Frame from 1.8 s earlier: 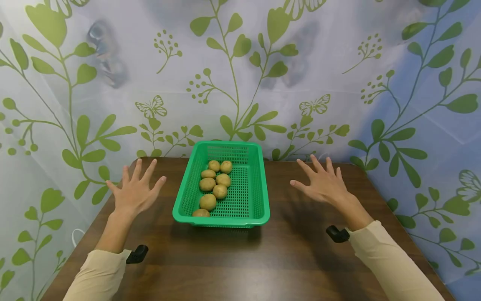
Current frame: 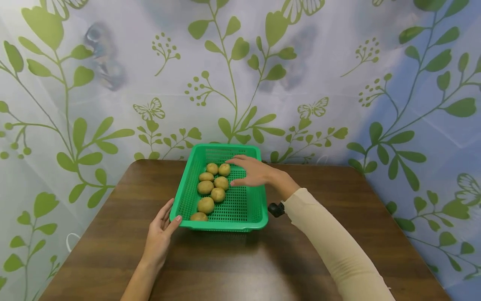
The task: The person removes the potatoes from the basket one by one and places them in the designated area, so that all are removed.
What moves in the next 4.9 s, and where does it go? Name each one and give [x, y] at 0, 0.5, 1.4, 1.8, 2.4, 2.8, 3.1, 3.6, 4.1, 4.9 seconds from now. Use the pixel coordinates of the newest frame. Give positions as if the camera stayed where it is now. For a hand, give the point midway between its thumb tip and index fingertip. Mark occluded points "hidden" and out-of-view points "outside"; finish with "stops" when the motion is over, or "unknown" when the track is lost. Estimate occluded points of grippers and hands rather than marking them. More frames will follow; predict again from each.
yellow-brown potato: [218, 195] [218, 195] [218, 195] [220, 196] [218, 194] [217, 189] [222, 185] [234, 179] [247, 174] [262, 168]
right hand: [231, 173] [219, 175] [217, 195] [219, 198] [218, 195] [217, 191] [222, 187] [234, 180] [247, 176] [263, 170]

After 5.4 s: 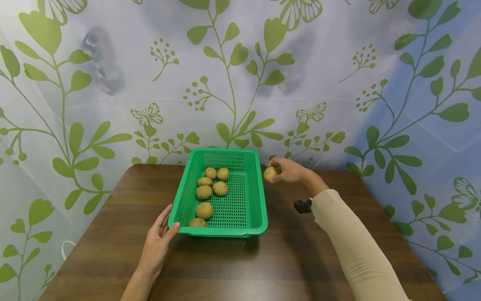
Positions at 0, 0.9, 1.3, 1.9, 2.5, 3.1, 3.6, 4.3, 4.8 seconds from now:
yellow-brown potato: [271, 174] [277, 185] stops
right hand: [272, 175] [279, 186] [281, 189] [282, 187] [282, 182] [270, 175] [260, 170] [240, 171] [229, 174]

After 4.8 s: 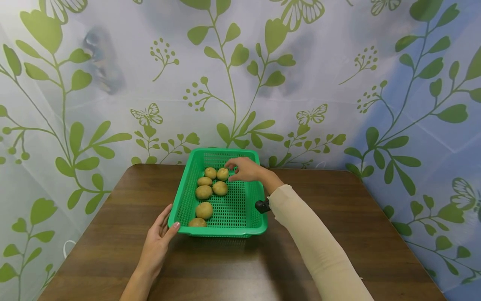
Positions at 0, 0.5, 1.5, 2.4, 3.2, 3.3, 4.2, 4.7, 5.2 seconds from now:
oval yellow-brown potato: [220, 189] [220, 189] [220, 189] [221, 190] [223, 182] [224, 181] [237, 175] [248, 172] [262, 171]
right hand: [229, 174] [223, 179] [220, 188] [220, 191] [223, 183] [223, 182] [237, 176] [248, 173] [263, 172]

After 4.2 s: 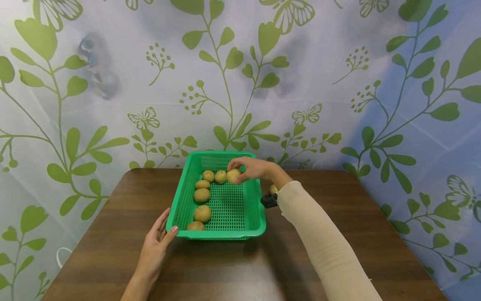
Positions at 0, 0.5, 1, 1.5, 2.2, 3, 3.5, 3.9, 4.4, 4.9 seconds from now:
oval yellow-brown potato: [234, 176] [245, 173] [258, 172] [271, 174] [285, 181] [292, 188] [293, 191] stops
right hand: [234, 177] [244, 174] [259, 172] [272, 173] [287, 180] [294, 187] [294, 190] [294, 192] [295, 191] [298, 188]

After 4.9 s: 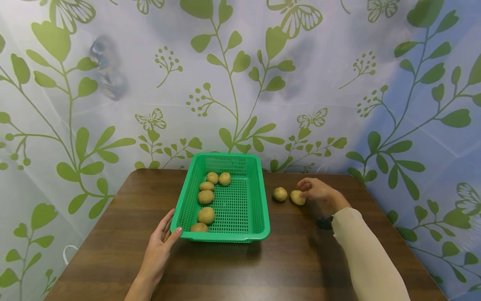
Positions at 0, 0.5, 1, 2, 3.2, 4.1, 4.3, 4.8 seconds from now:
right hand: [303, 191] [301, 185] [289, 178] [261, 170] [228, 182] [209, 201] [208, 204] [206, 214]

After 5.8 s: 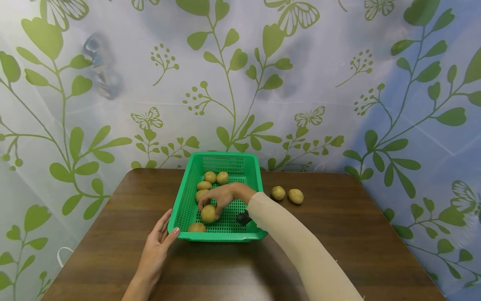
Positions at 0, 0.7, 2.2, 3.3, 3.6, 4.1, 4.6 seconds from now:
round yellow-brown potato: [210, 214] [218, 202] [244, 190] [266, 189] [273, 189] [283, 188] [293, 187]
right hand: [210, 215] [219, 204] [246, 192] [268, 191] [274, 191] [285, 189] [294, 188]

